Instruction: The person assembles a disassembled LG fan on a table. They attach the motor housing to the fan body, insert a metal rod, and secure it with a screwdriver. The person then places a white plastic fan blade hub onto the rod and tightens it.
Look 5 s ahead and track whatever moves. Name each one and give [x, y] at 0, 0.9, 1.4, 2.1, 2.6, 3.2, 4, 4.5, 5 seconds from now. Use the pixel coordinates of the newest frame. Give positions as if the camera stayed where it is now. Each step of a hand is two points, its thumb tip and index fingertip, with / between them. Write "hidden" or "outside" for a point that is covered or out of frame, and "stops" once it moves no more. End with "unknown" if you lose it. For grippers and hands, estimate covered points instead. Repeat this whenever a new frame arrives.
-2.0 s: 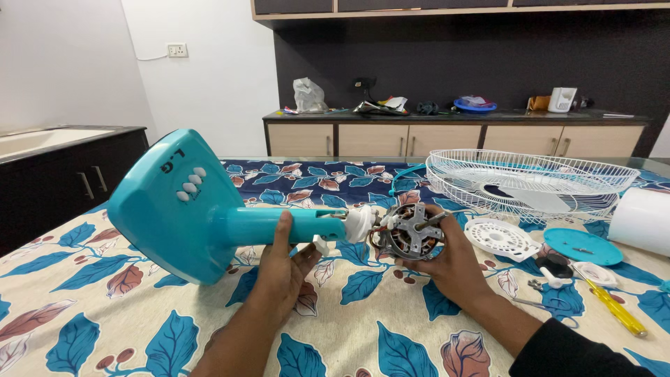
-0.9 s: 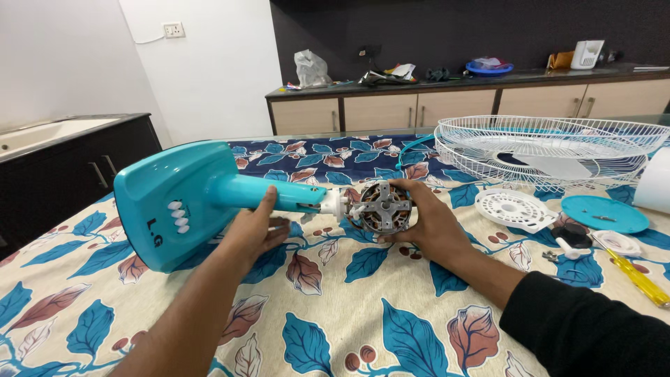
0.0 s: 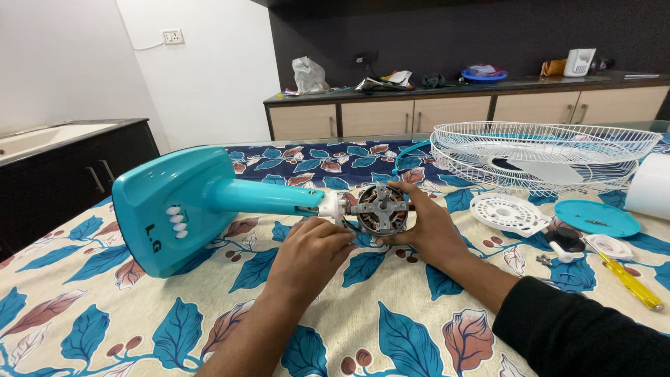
round white slotted plastic motor cover: [508, 214] [508, 214] [508, 214] [494, 139] [393, 170] [381, 191] [377, 210] [374, 208] [373, 205]
left hand: [352, 251]/[352, 238] [390, 238]/[352, 182] [390, 242]/[355, 197] [396, 243]/[359, 199] [393, 241]/[357, 199] [391, 242]/[352, 198] [392, 246]/[357, 198] [391, 247]/[353, 194] [392, 249]/[346, 190]
right hand: [380, 246]/[391, 185] [386, 237]/[406, 182] [415, 201]/[426, 182] [501, 142]/[512, 131] [416, 189]/[415, 192] [397, 210]/[397, 208] outside unknown

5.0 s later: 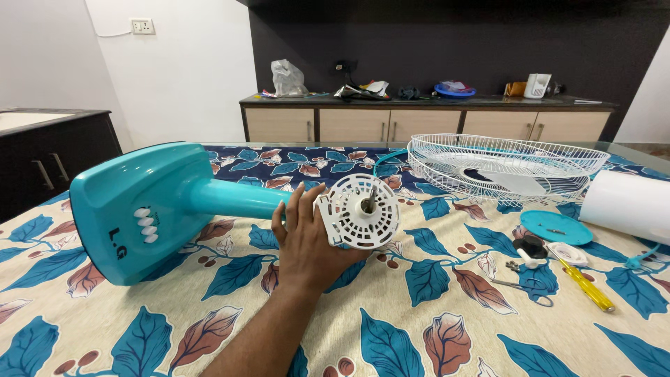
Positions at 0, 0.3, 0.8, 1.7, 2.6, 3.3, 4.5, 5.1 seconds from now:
round white slotted plastic motor cover: [361, 212] [362, 213] [369, 232] [378, 207] [386, 218] [389, 218] [390, 221] [388, 223]
left hand: [375, 256]/[332, 195] [375, 256]/[333, 196] [360, 246]/[333, 193] [376, 249]/[359, 205] [392, 207]/[388, 193] [393, 218]/[387, 201] [396, 228]/[388, 214] [399, 233]/[388, 215]
right hand: [433, 8]/outside [361, 162]/[368, 112] [371, 242]/[371, 225] [388, 192]/[381, 182] [391, 203]/[394, 175] [374, 261]/[411, 194] [375, 266]/[416, 202] [382, 258]/[401, 209]

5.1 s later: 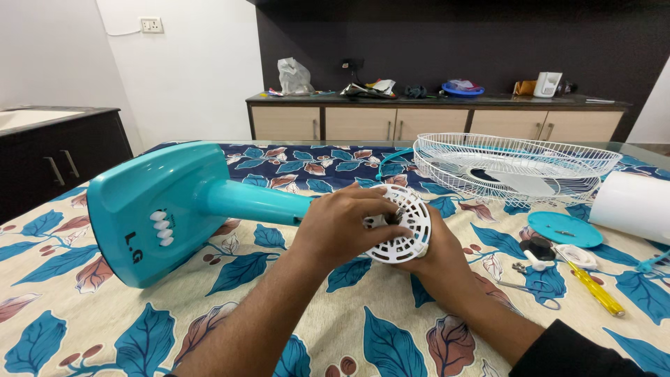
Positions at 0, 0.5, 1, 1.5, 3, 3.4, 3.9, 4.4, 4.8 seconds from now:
small metal screw: hidden hidden hidden hidden [516, 268] [516, 268] [519, 271] [485, 243] [444, 209]
left hand: [405, 234]/[393, 214] [404, 238]/[395, 213] [405, 233]/[392, 212] [399, 222]/[393, 211] [397, 214]/[390, 207] stops
right hand: [387, 258]/[407, 209] [388, 257]/[417, 201] [389, 257]/[423, 197] [390, 257]/[421, 198] [521, 279]/[527, 279] [524, 279]/[531, 281] [525, 278]/[532, 279] [485, 244]/[491, 245] [448, 214]/[448, 210]

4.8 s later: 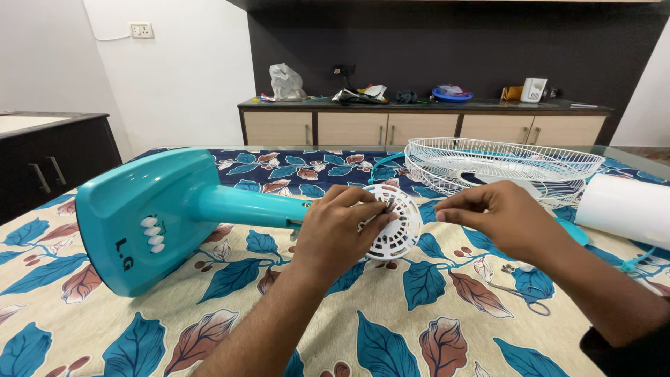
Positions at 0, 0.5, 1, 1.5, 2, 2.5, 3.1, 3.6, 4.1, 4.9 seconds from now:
small metal screw: [435, 213] [407, 221] [403, 225] [398, 219] [396, 220] [399, 222] [400, 219] [399, 207] hidden hidden
left hand: [389, 217]/[383, 208] [389, 219]/[385, 211] [388, 219]/[384, 213] [389, 219]/[384, 214] [388, 220]/[385, 215] [387, 217]/[384, 211] [387, 217]/[384, 211] [389, 212]/[384, 203] [396, 221]/[382, 193] [407, 249]/[383, 194]
right hand: [439, 217]/[439, 213] [409, 223]/[413, 218] [412, 230]/[410, 221] [407, 227]/[402, 217] [405, 227]/[403, 218] [402, 234]/[404, 223] [402, 234]/[407, 220] [404, 220]/[401, 204] [451, 200]/[448, 223] [419, 214]/[440, 228]

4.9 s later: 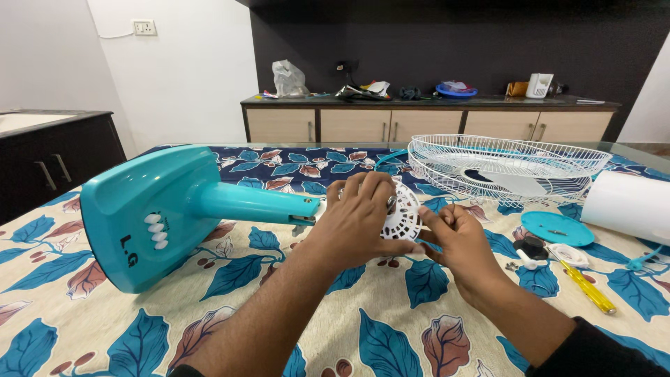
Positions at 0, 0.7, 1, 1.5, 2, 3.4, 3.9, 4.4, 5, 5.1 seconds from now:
small metal screw: hidden hidden hidden hidden hidden [424, 202] [413, 206] [401, 214] stops
left hand: [411, 246]/[387, 192] [390, 211]/[387, 203] [388, 206]/[388, 198] [391, 210]/[388, 199] [393, 218]/[389, 200] [394, 219]/[388, 202] [393, 218]/[388, 203] [395, 218]/[388, 203] [391, 217]/[391, 203] [390, 215]/[391, 201]
right hand: [423, 211]/[444, 226] [379, 257]/[405, 192] [380, 256]/[404, 189] [382, 256]/[405, 191] [381, 256]/[404, 190] [436, 202]/[429, 198] [419, 215]/[415, 205] [409, 224]/[408, 213] stops

